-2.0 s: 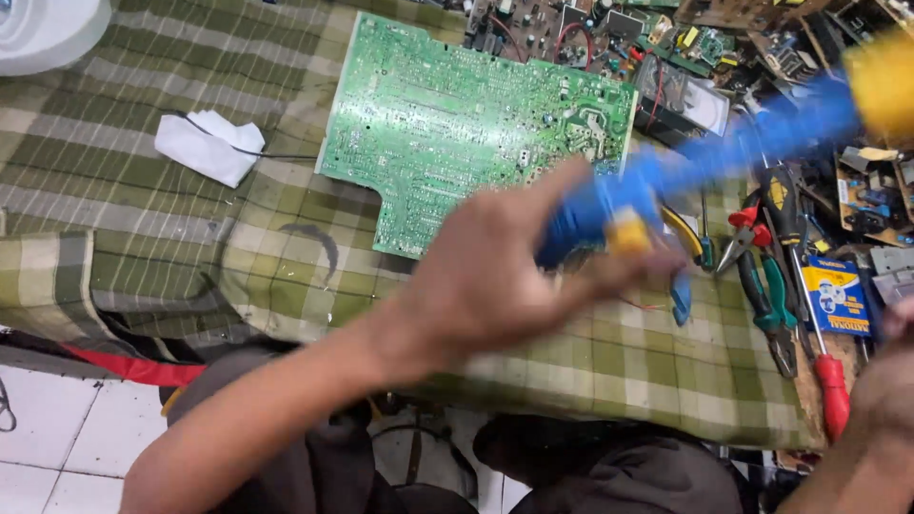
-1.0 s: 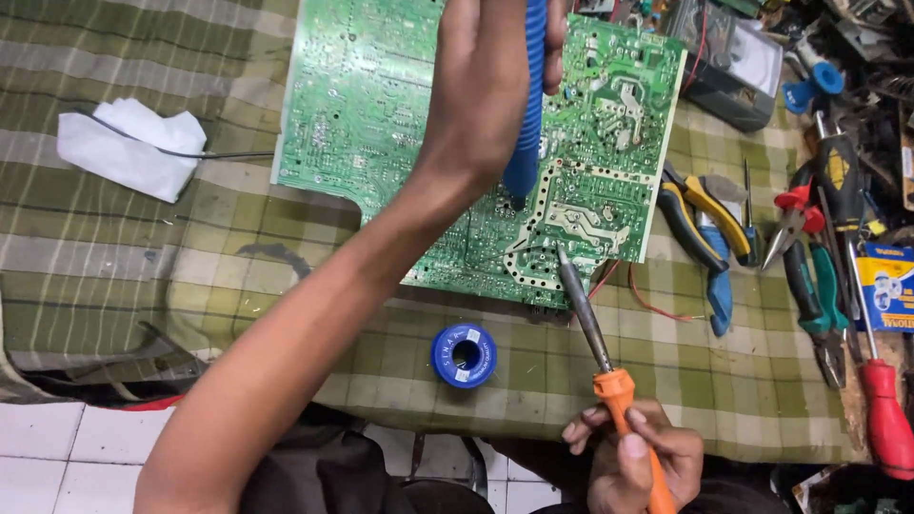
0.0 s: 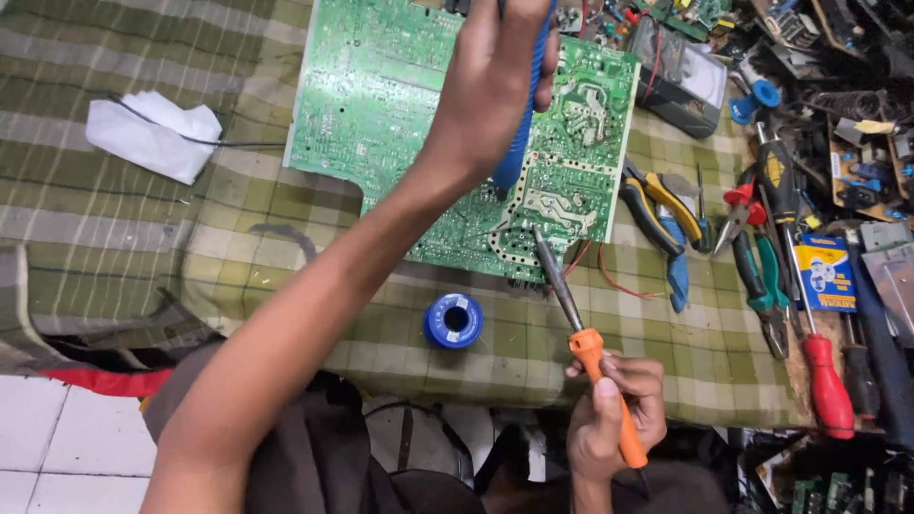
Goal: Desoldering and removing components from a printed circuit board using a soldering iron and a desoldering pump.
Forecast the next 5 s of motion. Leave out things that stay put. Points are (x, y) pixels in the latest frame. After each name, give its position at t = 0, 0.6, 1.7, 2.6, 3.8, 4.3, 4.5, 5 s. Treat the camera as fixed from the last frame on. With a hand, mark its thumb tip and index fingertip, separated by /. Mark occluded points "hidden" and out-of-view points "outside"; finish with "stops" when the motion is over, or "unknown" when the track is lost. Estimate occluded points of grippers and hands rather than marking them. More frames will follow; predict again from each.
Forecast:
blue desoldering pump: (526, 93) (539, 83) (524, 78) (526, 97) outside (564, 487) outside (541, 511)
orange-handled soldering iron: (587, 348) (608, 345) (612, 333) (612, 334) (708, 349) (861, 436) (811, 448) (763, 447)
left hand: outside/(564, 2) outside/(564, 25) (513, 8)/(550, 34) (495, 32)/(546, 55) (547, 62)/(484, 3) (536, 450)/(534, 476) (556, 473)/(528, 510) (627, 496)/outside
right hand: (607, 384)/(604, 380) (633, 374)/(629, 371) (639, 361)/(634, 359) (640, 361)/(635, 364) (755, 389)/(734, 372) outside outside outside

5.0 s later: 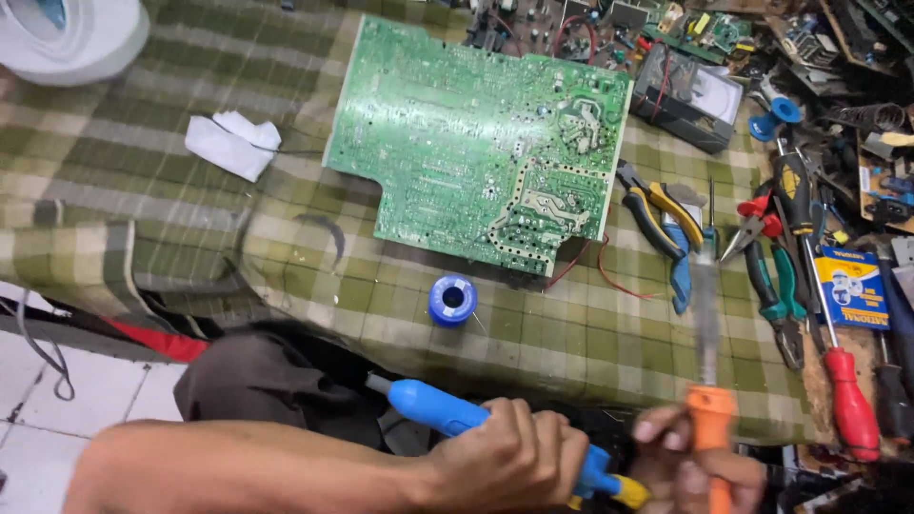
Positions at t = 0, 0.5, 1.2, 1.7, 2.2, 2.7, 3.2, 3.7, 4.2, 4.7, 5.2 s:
blue desoldering pump: (493, 433) (618, 84) (460, 38) (450, 58) (451, 54) (467, 30) (444, 23) (493, 54) (477, 56) (485, 68) (459, 7)
orange-handled soldering iron: (710, 405) (775, 372) (585, 316) (584, 311) (588, 301) (601, 302) (595, 300) (607, 300) (603, 299) (603, 301) (686, 308)
left hand: (568, 425)/(540, 444) (561, 188)/(554, 155) (423, 13)/(481, 60) (415, 25)/(469, 59) (421, 30)/(474, 62) (434, 4)/(484, 52) (417, 26)/(474, 62) (458, 15)/(511, 53) (440, 37)/(498, 79) (449, 52)/(504, 91) outside/(489, 21)
right hand: (694, 473)/(699, 477) (756, 445)/(751, 390) (604, 349)/(617, 344) (603, 342)/(613, 341) (607, 329)/(613, 330) (624, 330)/(625, 332) (617, 328)/(619, 323) (633, 326)/(638, 329) (629, 324)/(634, 330) (626, 326)/(633, 331) (712, 346)/(723, 342)

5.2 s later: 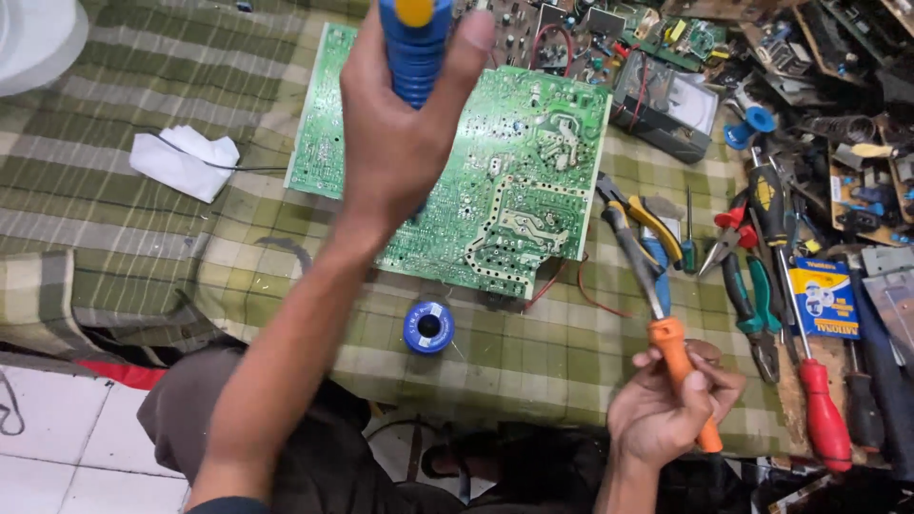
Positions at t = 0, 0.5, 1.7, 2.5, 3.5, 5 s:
blue desoldering pump: (414, 50) (452, 408) (564, 277) (432, 95) (448, 111) (447, 119)
orange-handled soldering iron: (667, 337) (758, 383) (765, 410) (585, 344) (617, 311) (612, 312)
left hand: (472, 41)/(451, 60) (421, 427)/(436, 386) (562, 353)/(532, 305) (370, 63)/(436, 94) (383, 74)/(432, 100) (390, 112)/(453, 131)
right hand: (693, 378)/(704, 373) (829, 482)/(767, 415) (781, 485)/(756, 440) (603, 370)/(616, 376) (643, 329)/(650, 327) (637, 331)/(644, 331)

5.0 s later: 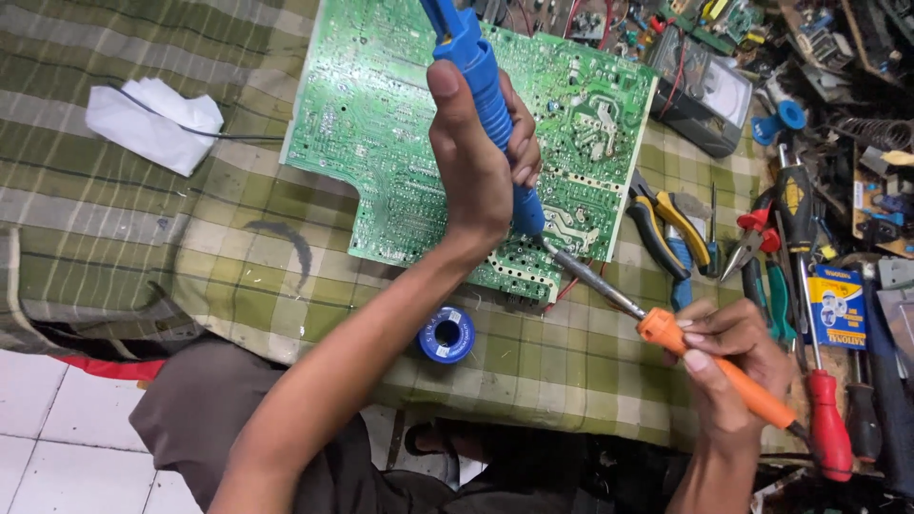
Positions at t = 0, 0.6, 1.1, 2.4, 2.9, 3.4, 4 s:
blue desoldering pump: (483, 93) (344, 10) (257, 164) (251, 188) stops
orange-handled soldering iron: (661, 330) (772, 357) (825, 417) (783, 407) (758, 278) (784, 259) (779, 424)
left hand: (449, 89)/(512, 116) (411, 6)/outside (311, 206)/(286, 200) (176, 317)/(166, 292) unknown
right hand: (693, 355)/(697, 354) (763, 381)/(770, 379) (787, 405)/(779, 397) (779, 398)/(778, 396) (765, 344)/(764, 346) (771, 352)/(771, 349) (777, 416)/(771, 409)

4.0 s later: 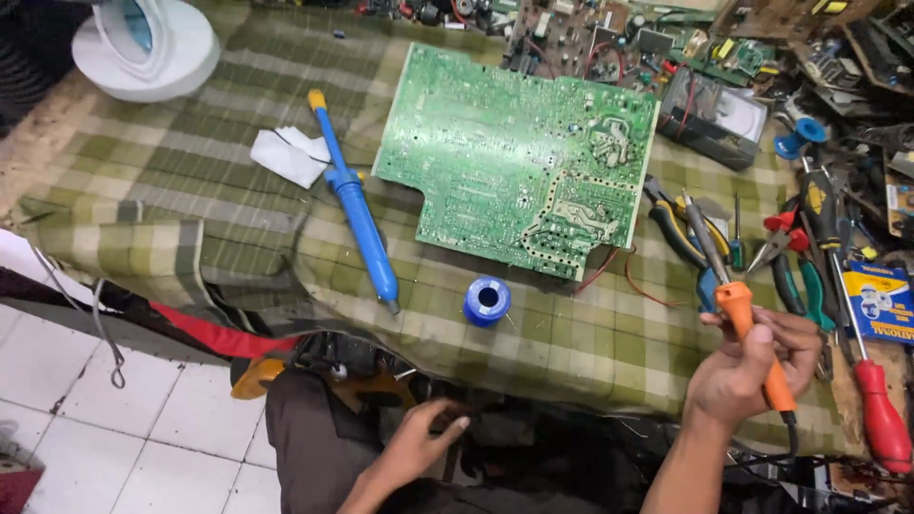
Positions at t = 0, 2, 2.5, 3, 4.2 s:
orange-handled soldering iron: (734, 301) hidden outside stops
left hand: (466, 420)/(470, 413) (484, 284)/(480, 255) (519, 245)/(515, 234) (503, 219)/(503, 210) (595, 193)/(597, 190)

